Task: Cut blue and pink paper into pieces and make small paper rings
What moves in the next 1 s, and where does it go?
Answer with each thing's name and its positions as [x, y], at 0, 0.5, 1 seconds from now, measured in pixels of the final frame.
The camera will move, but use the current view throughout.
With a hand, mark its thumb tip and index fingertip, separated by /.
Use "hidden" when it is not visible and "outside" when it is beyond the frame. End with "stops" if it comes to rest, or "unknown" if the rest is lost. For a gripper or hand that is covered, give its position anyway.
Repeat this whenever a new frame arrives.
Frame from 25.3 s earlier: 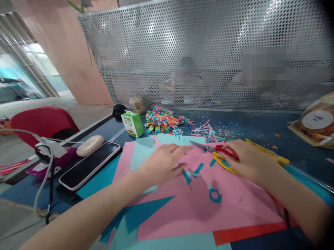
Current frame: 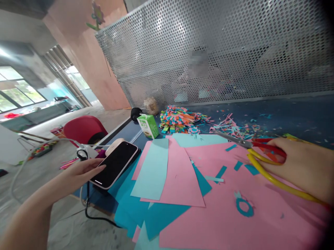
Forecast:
left hand: [108, 166]/[109, 162] [135, 153]/[131, 149] [170, 174]/[174, 165]
right hand: [250, 154]/[264, 161] [252, 152]/[267, 153] [251, 153]/[263, 153]

